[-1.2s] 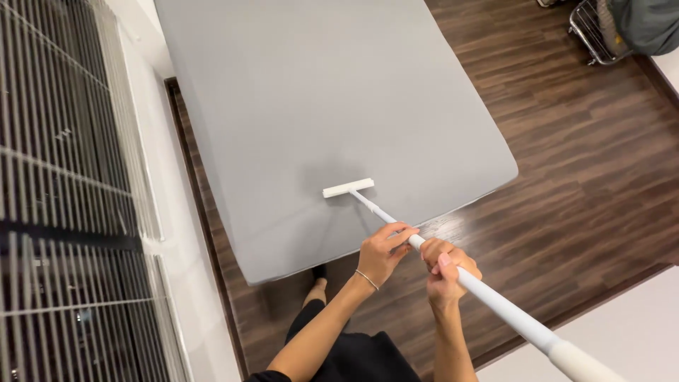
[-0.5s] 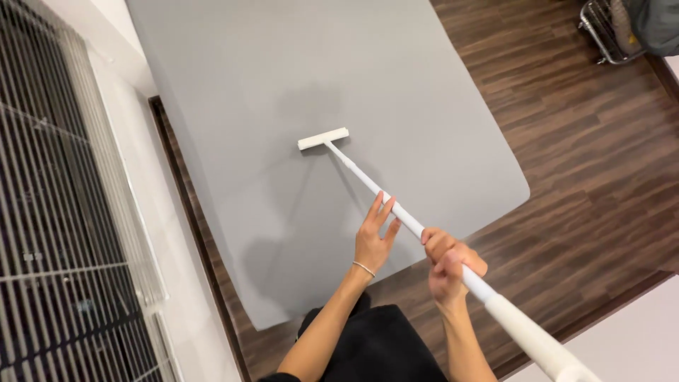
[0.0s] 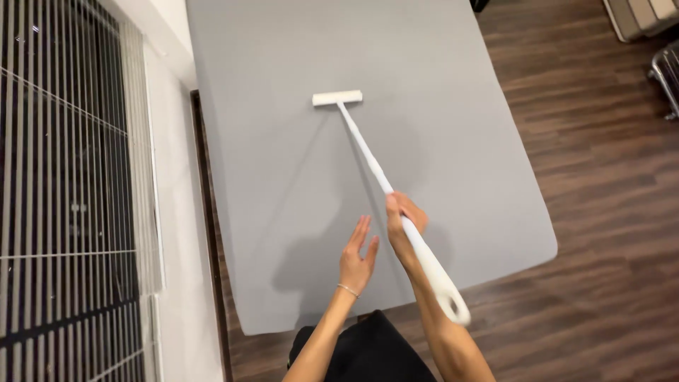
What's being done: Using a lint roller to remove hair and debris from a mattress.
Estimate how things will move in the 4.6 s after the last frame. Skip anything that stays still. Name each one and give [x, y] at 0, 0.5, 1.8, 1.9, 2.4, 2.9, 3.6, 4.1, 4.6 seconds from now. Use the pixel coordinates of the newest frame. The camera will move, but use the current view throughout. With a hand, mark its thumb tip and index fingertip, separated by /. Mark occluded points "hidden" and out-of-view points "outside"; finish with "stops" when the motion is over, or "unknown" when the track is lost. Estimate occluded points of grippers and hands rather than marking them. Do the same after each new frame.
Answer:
white long-handled lint roller: [377, 171] [374, 158] outside outside outside outside outside outside outside
left hand: [376, 238]/[367, 215] [362, 228]/[351, 209] outside outside outside outside outside outside outside
right hand: [391, 197]/[389, 212] [380, 168]/[387, 188] outside outside outside outside outside outside outside

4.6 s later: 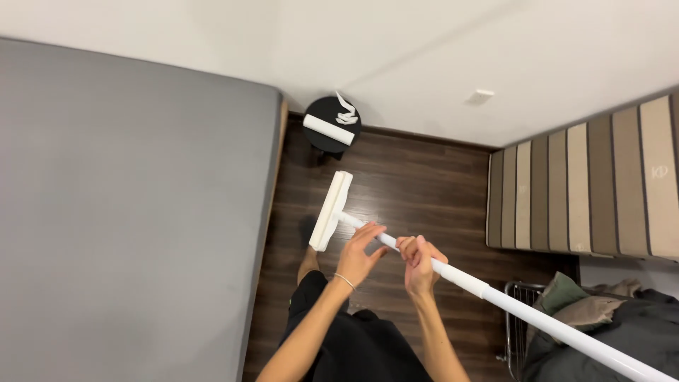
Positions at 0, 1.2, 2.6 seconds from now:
white long-handled lint roller: [451, 274] [445, 192] [546, 295]
white plastic roller cover: [328, 129] [349, 128] [420, 175]
left hand: [387, 252]/[385, 231] [346, 144]/[352, 122] [422, 165]/[427, 156]
right hand: [424, 241]/[418, 264] [487, 206]/[466, 220] outside/[614, 366]

